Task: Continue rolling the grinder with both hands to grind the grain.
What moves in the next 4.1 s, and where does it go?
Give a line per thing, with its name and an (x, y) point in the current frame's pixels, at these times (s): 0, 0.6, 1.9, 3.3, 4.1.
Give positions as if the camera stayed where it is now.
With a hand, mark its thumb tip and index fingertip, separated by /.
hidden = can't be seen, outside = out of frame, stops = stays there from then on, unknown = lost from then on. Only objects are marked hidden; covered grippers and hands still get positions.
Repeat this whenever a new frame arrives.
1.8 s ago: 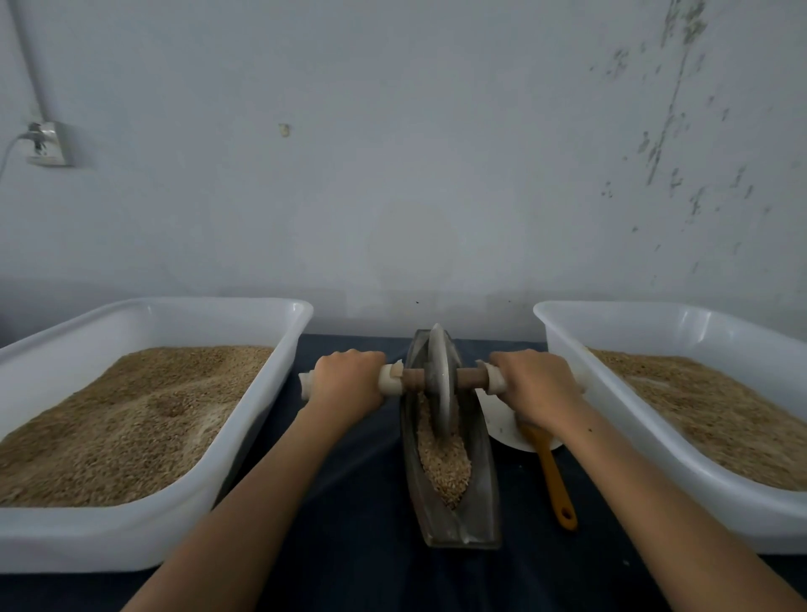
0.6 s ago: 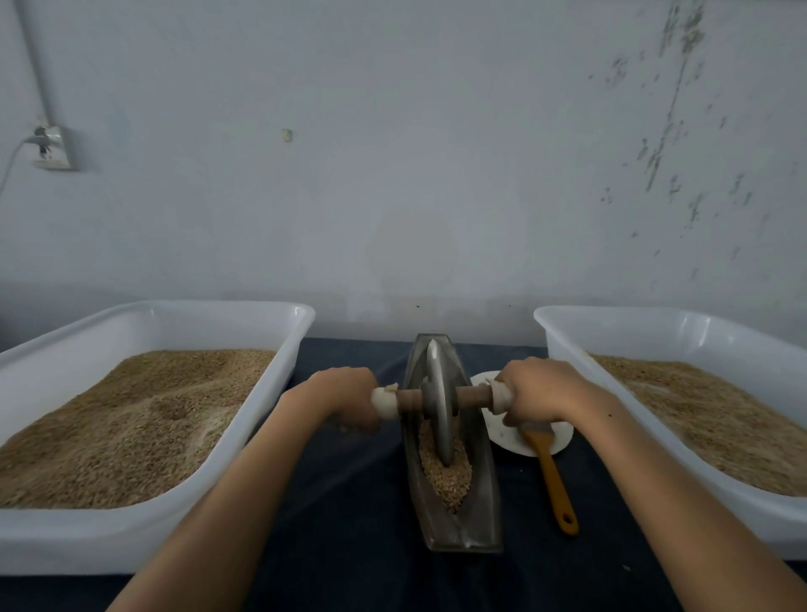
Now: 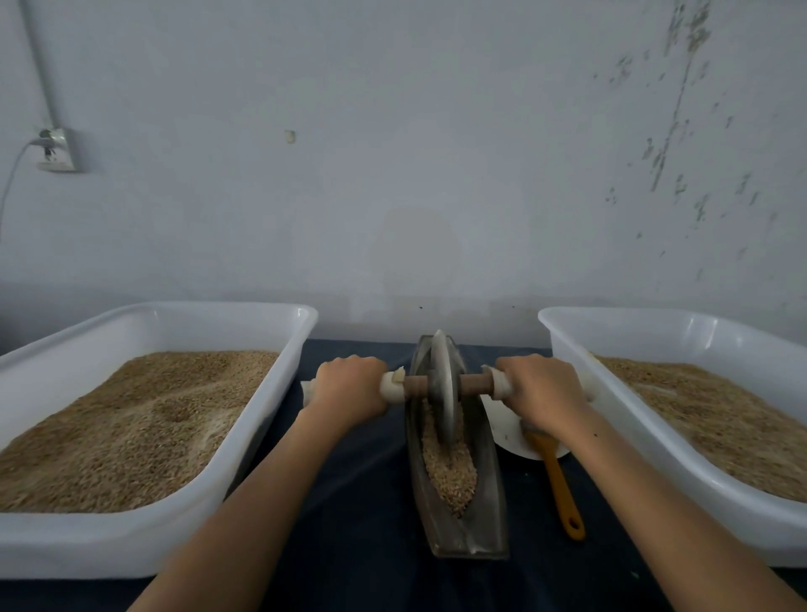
metal grinding wheel with wooden handles: (444, 385) (451, 404) (440, 386) (443, 400) (447, 403)
left hand: (385, 396)/(380, 384) (378, 429)/(376, 409) (385, 400)/(380, 390) (381, 425)/(376, 413) (383, 426)/(377, 404)
right hand: (496, 381)/(503, 388) (513, 435)/(510, 421) (491, 380)/(499, 385) (506, 410)/(500, 400) (509, 424)/(504, 412)

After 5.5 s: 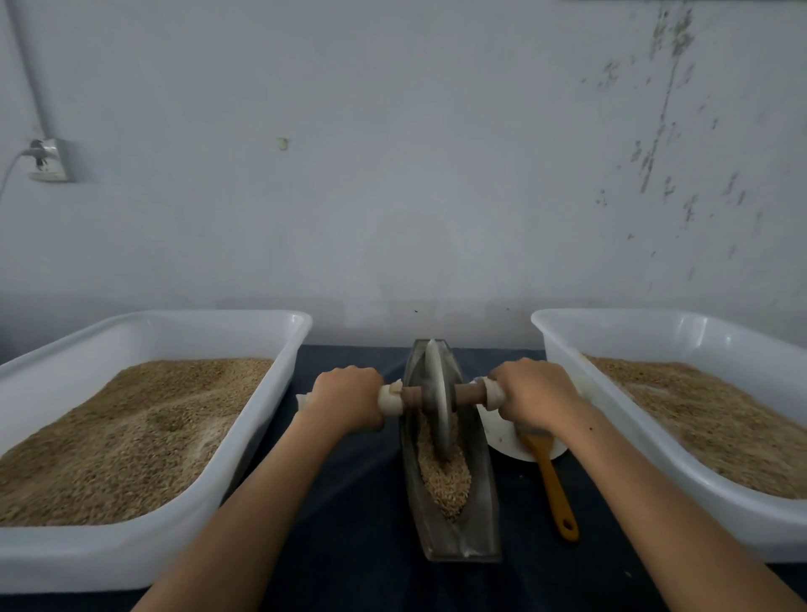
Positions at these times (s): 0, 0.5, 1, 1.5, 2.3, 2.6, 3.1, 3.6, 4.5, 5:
left hand: (378, 418)/(376, 398) (379, 419)/(375, 402) (379, 428)/(376, 407) (382, 397)/(377, 390) (382, 412)/(376, 398) (381, 413)/(375, 397) (382, 411)/(377, 397) (379, 428)/(376, 405) (381, 423)/(378, 403) (379, 399)/(376, 392)
right hand: (499, 401)/(492, 396) (499, 404)/(493, 400) (506, 420)/(498, 409) (492, 387)/(492, 391) (499, 401)/(497, 401) (499, 414)/(497, 404) (501, 421)/(501, 414) (504, 422)/(500, 410) (509, 435)/(504, 421) (491, 384)/(492, 388)

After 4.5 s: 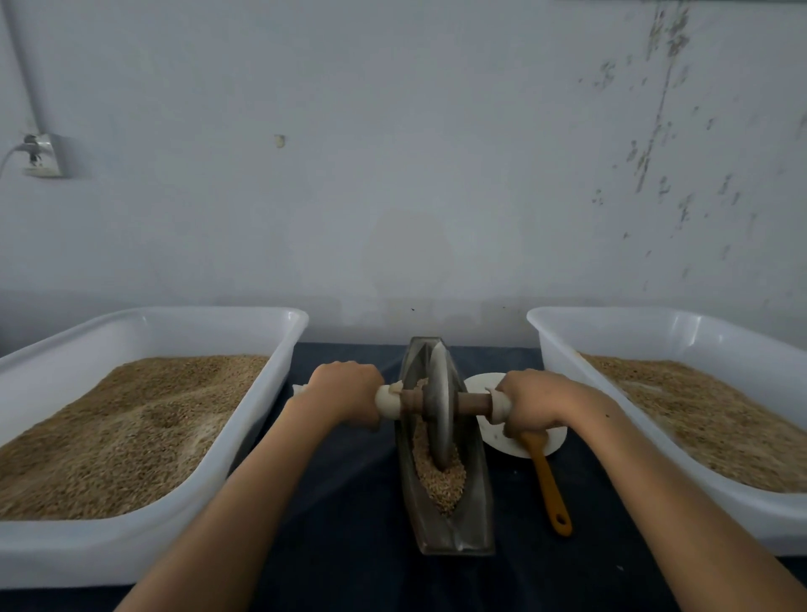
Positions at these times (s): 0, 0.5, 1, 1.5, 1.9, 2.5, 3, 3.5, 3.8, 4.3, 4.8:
metal grinding wheel with wooden handles: (440, 403) (434, 387) (440, 407) (438, 387) (435, 405) (439, 393) (436, 398) stops
left hand: (378, 419)/(374, 400) (376, 395)/(372, 389) (370, 432)/(366, 413) (377, 390)/(372, 383) (366, 433)/(364, 422) (373, 402)/(370, 388) (375, 416)/(369, 398) (375, 415)/(369, 395) (372, 429)/(367, 408) (374, 413)/(368, 394) (374, 418)/(370, 397)
right hand: (504, 432)/(499, 418) (487, 381)/(488, 385) (504, 434)/(502, 419) (487, 386)/(489, 392) (501, 425)/(496, 411) (495, 406)/(494, 400) (498, 411)/(496, 405) (500, 421)/(497, 410) (502, 427)/(499, 418) (494, 402)/(492, 399) (501, 419)/(496, 411)

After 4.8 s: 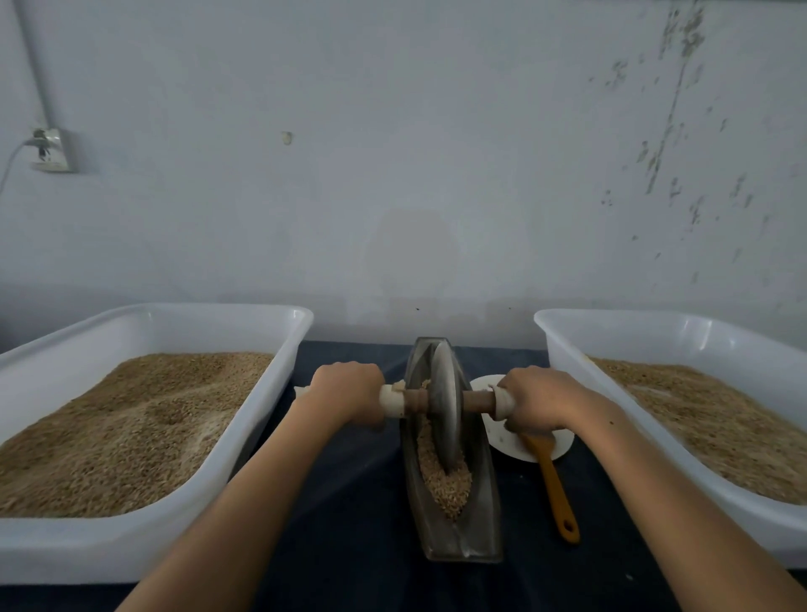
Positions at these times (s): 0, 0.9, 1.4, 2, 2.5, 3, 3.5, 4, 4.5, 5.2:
left hand: (379, 419)/(374, 398) (375, 429)/(371, 410) (381, 390)/(377, 383) (379, 415)/(377, 400) (376, 426)/(374, 404) (382, 399)/(376, 389) (377, 426)/(373, 405) (381, 399)/(376, 388) (381, 419)/(378, 396) (374, 434)/(368, 419)
right hand: (507, 422)/(503, 414) (508, 428)/(500, 417) (502, 417)/(501, 410) (500, 399)/(495, 397) (507, 426)/(502, 409) (491, 386)/(493, 389) (510, 436)/(505, 420) (493, 391)/(492, 395) (512, 436)/(507, 424) (509, 431)/(503, 417)

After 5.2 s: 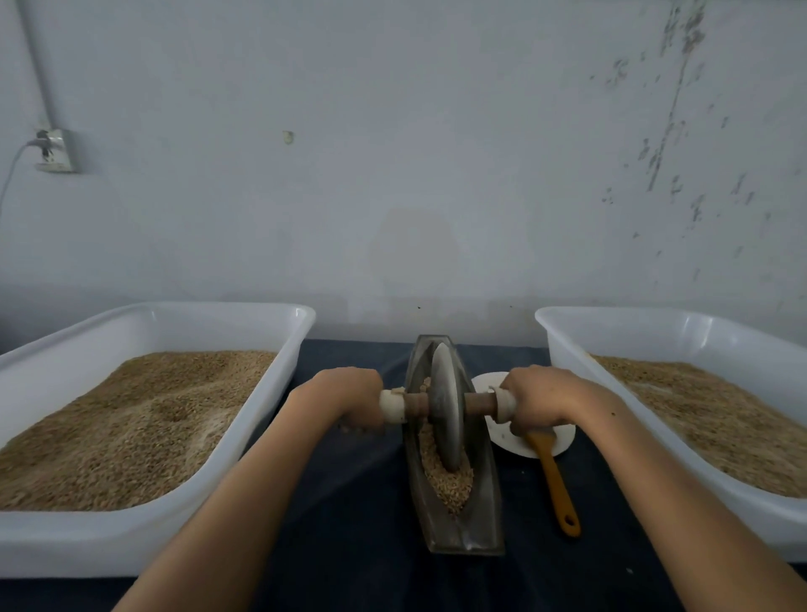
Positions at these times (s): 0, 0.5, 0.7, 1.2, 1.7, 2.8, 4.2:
metal grinding wheel with wooden handles: (446, 404) (439, 388) (442, 394) (445, 393) (444, 400) stops
left hand: (377, 431)/(371, 416) (384, 401)/(378, 393) (380, 415)/(377, 396) (383, 406)/(376, 392) (379, 426)/(374, 408) (376, 430)/(375, 413) (380, 421)/(375, 396)
right hand: (511, 428)/(505, 414) (493, 383)/(493, 387) (501, 403)/(496, 395) (501, 403)/(500, 399) (509, 421)/(502, 408) (506, 411)/(498, 403) (505, 421)/(502, 411)

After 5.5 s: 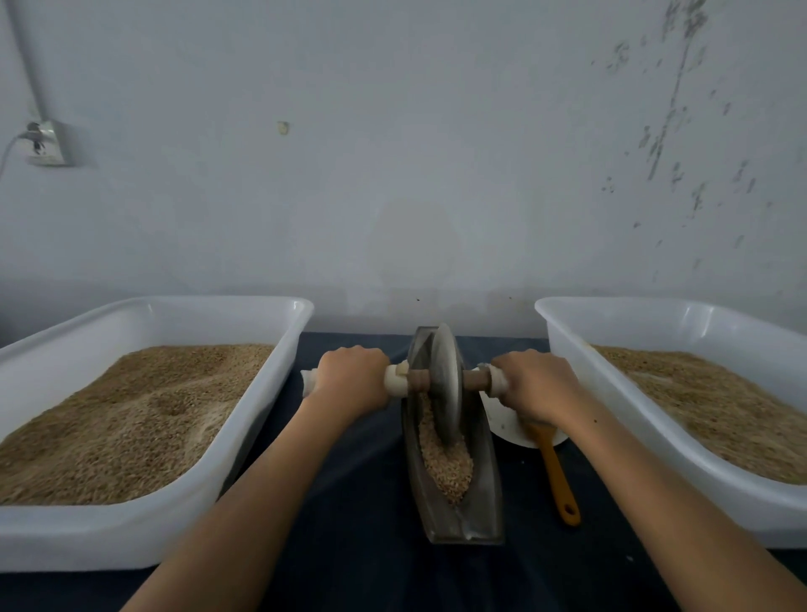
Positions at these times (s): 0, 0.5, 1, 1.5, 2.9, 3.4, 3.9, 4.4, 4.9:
left hand: (383, 389)/(376, 378) (375, 422)/(371, 407) (382, 388)/(377, 378) (377, 421)/(373, 403) (377, 415)/(373, 393) (380, 392)/(375, 378) (377, 419)/(372, 393) (381, 385)/(375, 377) (374, 423)/(373, 408)
right hand: (498, 386)/(498, 386) (509, 412)/(503, 402) (493, 382)/(496, 388) (506, 414)/(501, 403) (507, 404)/(501, 395) (500, 391)/(500, 392) (513, 427)/(507, 411) (493, 377)/(494, 379) (504, 414)/(499, 400)

